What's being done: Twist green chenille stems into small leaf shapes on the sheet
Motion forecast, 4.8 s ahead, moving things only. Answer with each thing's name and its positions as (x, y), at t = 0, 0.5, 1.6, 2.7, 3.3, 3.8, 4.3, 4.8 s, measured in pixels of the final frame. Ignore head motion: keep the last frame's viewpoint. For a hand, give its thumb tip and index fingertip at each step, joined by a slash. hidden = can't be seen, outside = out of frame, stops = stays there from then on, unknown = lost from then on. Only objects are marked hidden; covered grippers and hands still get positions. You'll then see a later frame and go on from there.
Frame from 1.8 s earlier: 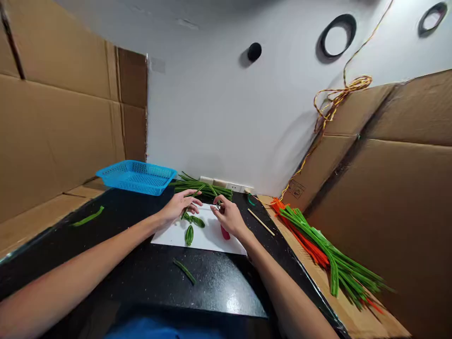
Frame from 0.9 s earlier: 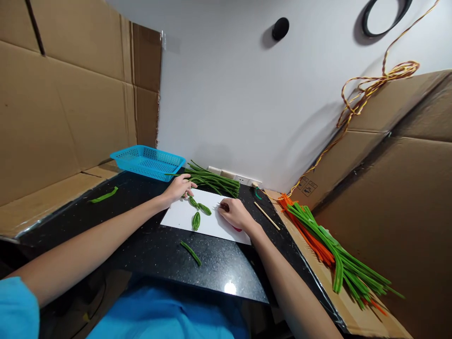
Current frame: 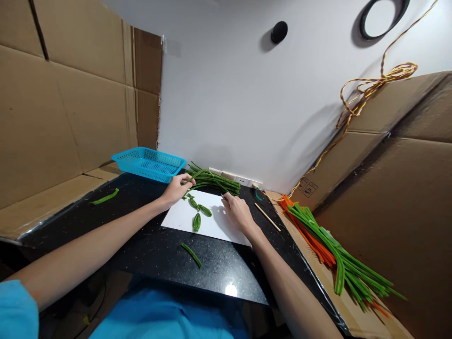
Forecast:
long green chenille stem: (206, 185) (187, 163) hidden (212, 187) (211, 200) (209, 217) (214, 208) (218, 194)
red-handled snips: (233, 210) (231, 203) (233, 199) (218, 205) (220, 206) (221, 209) (224, 207) (231, 207)
left hand: (195, 183)/(195, 183) (186, 173)/(189, 180) (192, 179)/(194, 188) (204, 193)/(207, 197) (211, 207)/(212, 207) (188, 175)/(191, 177) (182, 178)/(183, 179) (213, 208)/(209, 210)
right hand: (224, 200)/(223, 203) (232, 190)/(230, 198) (221, 197)/(228, 201) (211, 199)/(213, 209) (211, 200)/(216, 209) (208, 203)/(218, 218) (213, 198)/(222, 213) (227, 189)/(226, 200)

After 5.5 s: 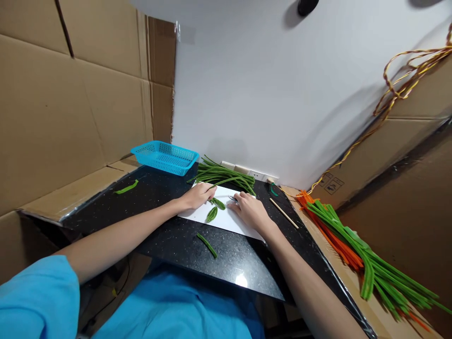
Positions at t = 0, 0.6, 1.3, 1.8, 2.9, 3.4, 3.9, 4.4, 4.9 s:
short green chenille stem: (208, 245) (208, 245) (217, 208) (222, 185) (224, 195) stops
left hand: (218, 187)/(210, 200) (225, 201)/(221, 198) (218, 229)/(215, 225) (227, 186)/(221, 187) (227, 199)/(227, 201) (225, 199)/(227, 197) (228, 198)/(231, 198) (229, 202)/(228, 195) (225, 201)/(225, 200)
right hand: (228, 203)/(234, 202) (229, 204)/(234, 198) (228, 204)/(234, 203) (229, 205)/(233, 203) (223, 202)/(217, 193) (224, 199)/(220, 193) (226, 195)/(227, 196) stops

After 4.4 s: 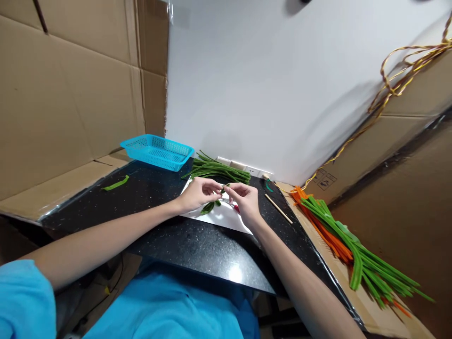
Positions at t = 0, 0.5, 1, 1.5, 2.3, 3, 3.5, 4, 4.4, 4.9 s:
left hand: (224, 198)/(223, 190) (219, 197)/(220, 195) (220, 192)/(220, 192) (220, 193)/(219, 197) (219, 190)/(220, 191) (218, 195)/(219, 198) (217, 194)/(218, 198) (216, 191)/(221, 192) (218, 192)/(221, 189) (216, 192)/(214, 195)

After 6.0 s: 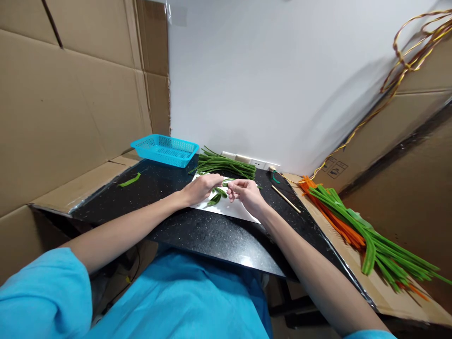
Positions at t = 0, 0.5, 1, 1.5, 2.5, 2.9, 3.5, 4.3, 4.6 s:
left hand: (214, 185)/(217, 190) (218, 183)/(216, 188) (222, 179)/(218, 184) (226, 181)/(224, 187) (231, 182)/(226, 187) (229, 183)/(228, 186) (228, 185)/(225, 190) (229, 187)/(225, 192) (231, 188)/(226, 188)
right hand: (227, 184)/(228, 189) (228, 182)/(229, 186) (228, 183)/(228, 177) (228, 185)/(229, 182) (231, 184)/(228, 184) (232, 183)/(228, 184) (229, 187)/(227, 189) (225, 185)/(228, 191) (226, 186)/(230, 192)

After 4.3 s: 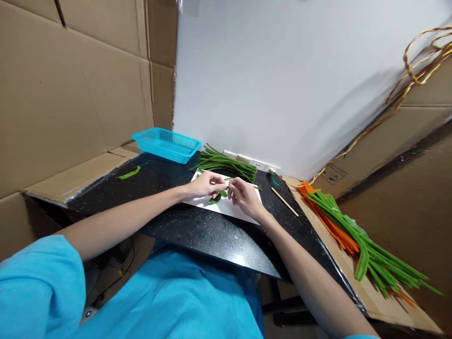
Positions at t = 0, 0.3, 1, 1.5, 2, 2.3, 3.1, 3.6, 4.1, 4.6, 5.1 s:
short green chenille stem: (228, 182) (230, 183) (231, 181) (230, 180) (229, 178) (230, 181) (229, 194) (231, 184) (228, 181) stops
left hand: (232, 187)/(226, 191) (233, 188)/(228, 188) (232, 182)/(226, 187) (232, 185)/(227, 187) (230, 178)/(225, 182) (232, 183)/(226, 187) (227, 201)/(228, 206) (232, 188)/(231, 188) (235, 180)/(225, 190) (230, 184)/(228, 189) (226, 187)/(225, 191)
right hand: (228, 184)/(229, 190) (229, 185)/(232, 192) (233, 189)/(227, 186) (229, 182)/(230, 190) (232, 180)/(231, 182) (232, 187)/(229, 186) (228, 200)/(233, 207) (233, 187)/(232, 192) (233, 186)/(229, 187) (232, 182)/(228, 184) (227, 184)/(227, 192)

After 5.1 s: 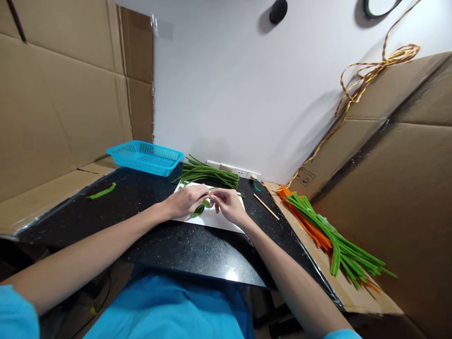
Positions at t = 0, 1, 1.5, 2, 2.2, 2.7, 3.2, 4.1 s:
right hand: (208, 194)/(209, 202) (210, 190)/(212, 194) (209, 192)/(210, 191) (210, 190)/(212, 195) (209, 192)/(212, 200) (210, 193)/(214, 201) (209, 193)/(213, 195) (208, 196)/(209, 199)

